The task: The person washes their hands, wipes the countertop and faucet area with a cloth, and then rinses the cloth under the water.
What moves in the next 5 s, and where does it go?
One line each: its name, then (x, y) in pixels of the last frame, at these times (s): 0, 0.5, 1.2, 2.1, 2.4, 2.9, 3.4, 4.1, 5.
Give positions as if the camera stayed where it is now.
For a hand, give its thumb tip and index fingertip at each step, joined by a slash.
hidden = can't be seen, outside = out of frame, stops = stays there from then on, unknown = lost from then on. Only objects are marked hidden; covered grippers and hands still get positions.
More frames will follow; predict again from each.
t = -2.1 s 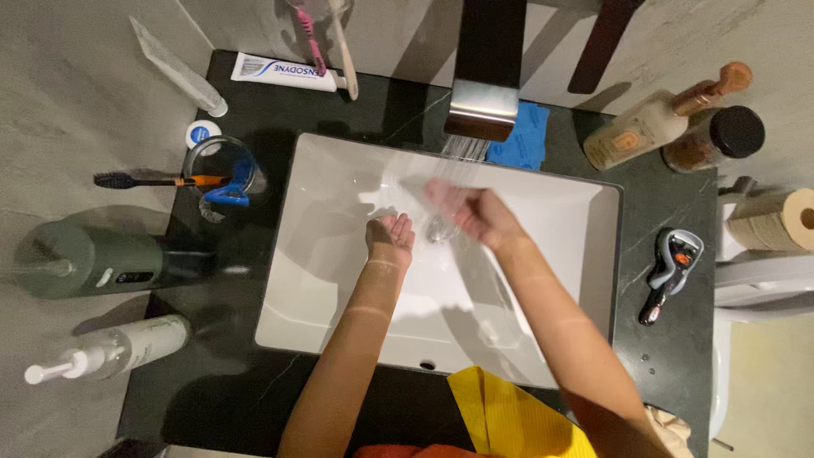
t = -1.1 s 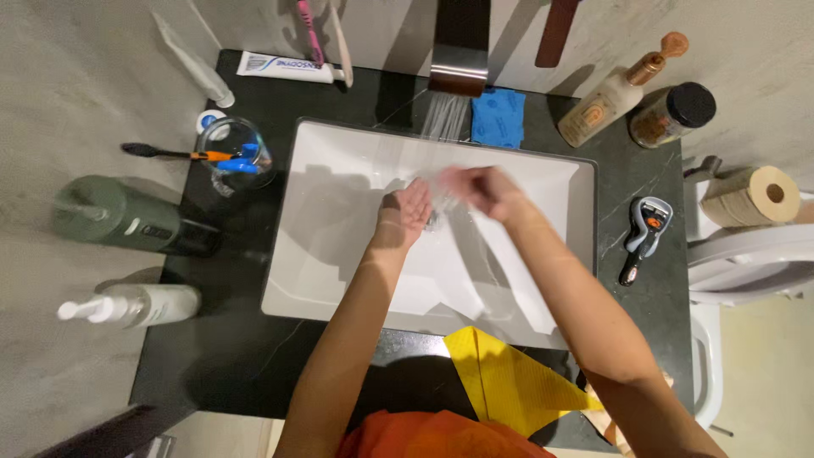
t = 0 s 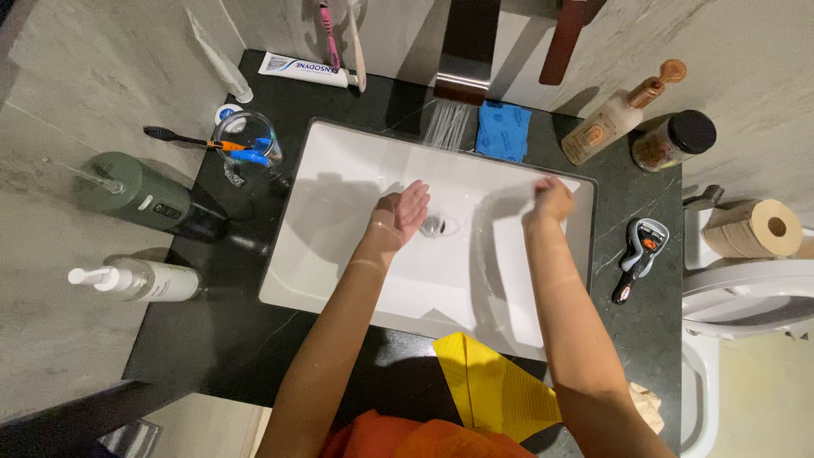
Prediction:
left hand: (399, 198)/(417, 191) (383, 215)/(393, 203) (395, 206)/(406, 200) (432, 158)/(446, 152) (367, 208)/(368, 208) (345, 219)/(344, 222) (346, 211)/(345, 214) (347, 204)/(347, 204) (345, 203)/(347, 205)
right hand: (546, 176)/(543, 173) (428, 189)/(416, 180) (457, 204)/(443, 200) (529, 211)/(528, 206) (462, 237)/(462, 234) (405, 167)/(386, 163) (415, 167)/(400, 162) (422, 136)/(416, 133) (440, 165)/(430, 159)

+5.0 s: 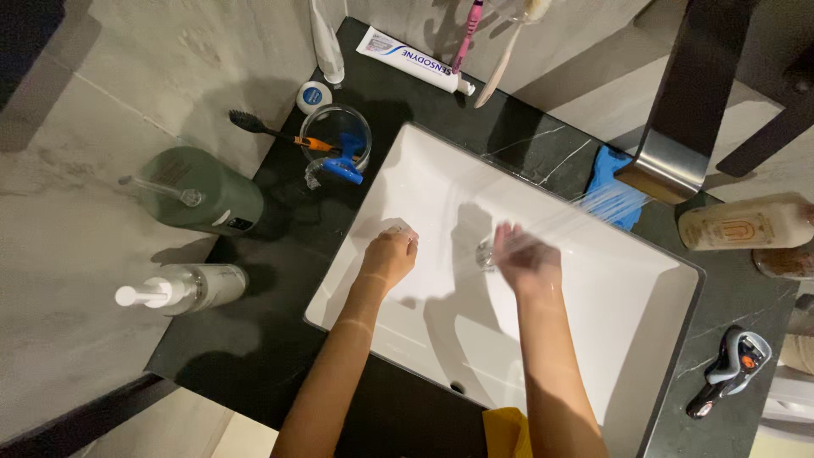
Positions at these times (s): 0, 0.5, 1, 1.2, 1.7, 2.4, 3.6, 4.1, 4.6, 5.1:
left hand: (413, 241)/(412, 241) (427, 238)/(431, 236) (529, 194)/(549, 210) (501, 180)/(528, 195) (508, 194)/(525, 193) (484, 196)/(500, 183) (499, 259)/(492, 254) (493, 265)/(487, 258) (469, 261)/(464, 258) (511, 214)/(530, 209)
right hand: (534, 233)/(526, 224) (507, 234)/(492, 226) (569, 213)/(547, 205) (547, 237)/(524, 230) (533, 239)/(515, 231) (534, 219)/(515, 207) (544, 260)/(534, 253) (536, 252)/(519, 248) (526, 249)/(513, 237) (548, 258)/(530, 249)

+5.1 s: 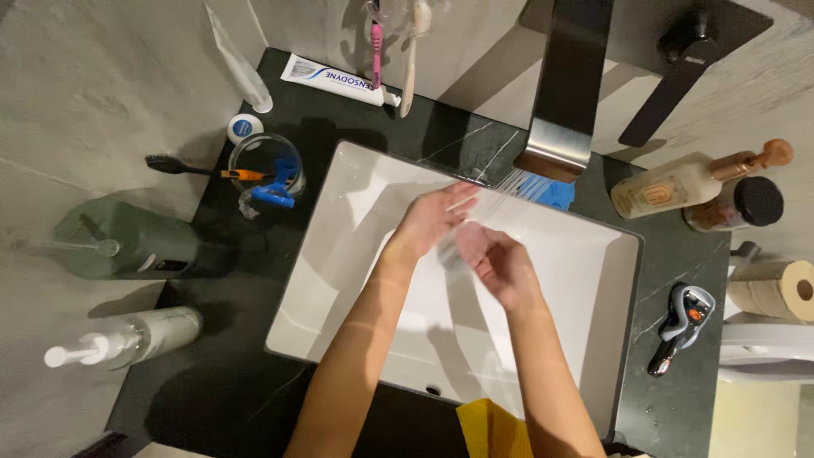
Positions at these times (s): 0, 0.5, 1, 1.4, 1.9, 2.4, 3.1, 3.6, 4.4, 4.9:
left hand: (453, 196)/(470, 188) (441, 188)/(456, 177) (423, 205)/(429, 202) (455, 245)/(448, 240) (454, 248)/(450, 242) (455, 251)/(455, 247) (455, 244)/(456, 245) (453, 239)/(453, 241) (445, 232)/(451, 240) (456, 236)/(462, 239)
right hand: (494, 231)/(476, 226) (490, 233)/(466, 229) (476, 226)/(452, 209) (482, 237)/(468, 230) (476, 243)/(465, 234) (492, 231)/(483, 223) (469, 257)/(469, 254) (466, 257)/(460, 253) (477, 249)/(472, 244) (471, 252)/(473, 249)

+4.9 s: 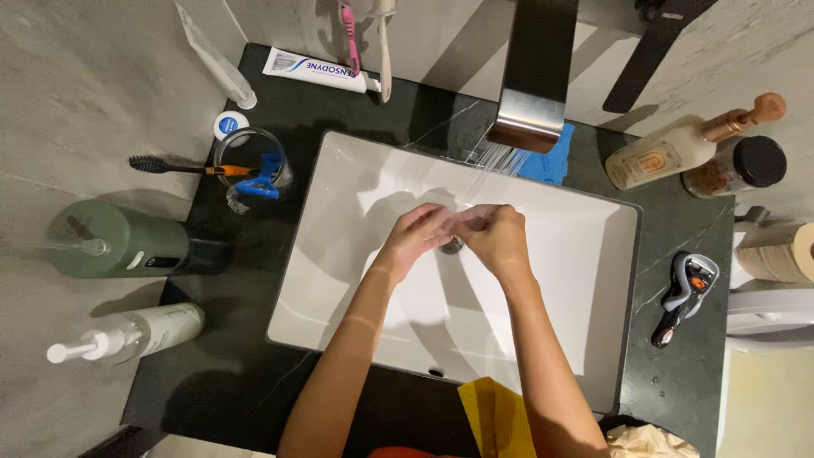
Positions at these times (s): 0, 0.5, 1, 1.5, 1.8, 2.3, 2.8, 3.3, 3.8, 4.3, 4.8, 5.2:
left hand: (442, 212)/(449, 215) (441, 204)/(443, 204) (433, 203)/(441, 206) (438, 205)/(443, 220) (440, 216)/(447, 219) (438, 215)/(448, 216) (446, 223)/(451, 221) (439, 229)/(437, 211) (446, 224)/(446, 209) (444, 203)/(455, 200) (454, 181)/(475, 174) (401, 166)/(414, 158)
right hand: (457, 227)/(459, 224) (453, 220)/(450, 216) (465, 216)/(457, 216) (476, 208)/(465, 211) (467, 222)/(457, 213) (469, 215)/(458, 207) (474, 177)/(459, 170) (460, 186)/(449, 175) (492, 162)/(474, 158) (552, 209)/(542, 195) (507, 228)/(490, 225) (471, 200)/(452, 199)

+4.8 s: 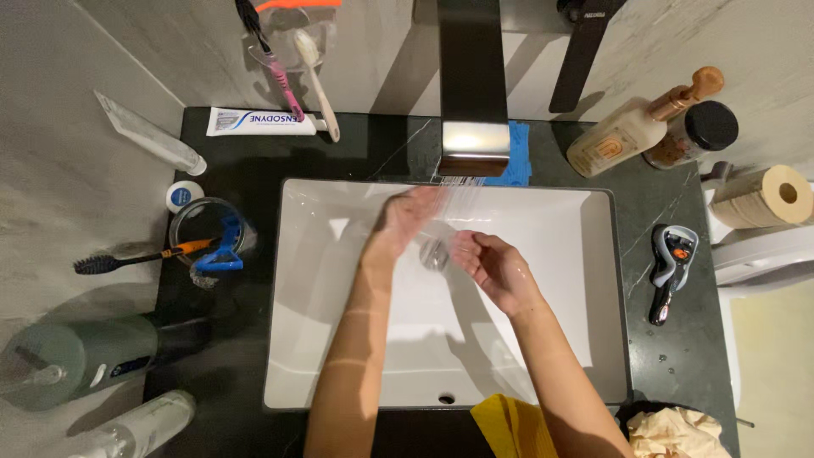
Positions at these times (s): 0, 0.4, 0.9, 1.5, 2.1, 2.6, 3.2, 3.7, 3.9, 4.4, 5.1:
left hand: (418, 197)/(438, 185) (361, 193)/(373, 182) (455, 205)/(467, 192) (433, 198)/(449, 184) (370, 208)/(383, 196) (424, 239)/(426, 236) (428, 244)/(432, 242) (423, 245)/(426, 239) (426, 245)/(429, 239) (422, 243)/(427, 240) (405, 236)/(425, 228)
right hand: (479, 236)/(462, 236) (436, 217)/(417, 220) (460, 241)/(437, 245) (460, 240)/(440, 242) (447, 236)/(426, 235) (454, 231)/(442, 227) (456, 230)/(450, 225) (442, 244)/(439, 248) (440, 244)/(437, 245) (442, 243)/(435, 249) (434, 216)/(425, 216)

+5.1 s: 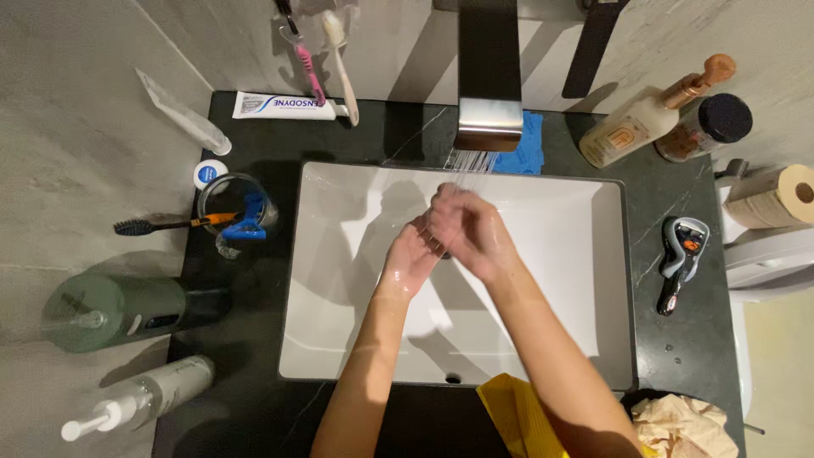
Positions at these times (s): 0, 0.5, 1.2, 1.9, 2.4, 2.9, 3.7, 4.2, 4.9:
left hand: (419, 219)/(439, 211) (425, 250)/(421, 248) (425, 247)/(424, 250) (429, 242)/(431, 246) (436, 184)/(464, 178) (348, 260)/(333, 243) (398, 367)/(413, 364) (442, 360)/(447, 379) (455, 356)/(454, 344)
right hand: (449, 195)/(440, 195) (454, 197)/(438, 189) (474, 164)/(458, 160) (487, 174)/(471, 170) (551, 216)/(543, 210) (436, 215)/(420, 214) (440, 212)/(417, 216) (437, 312)/(441, 333) (471, 248)/(463, 265)

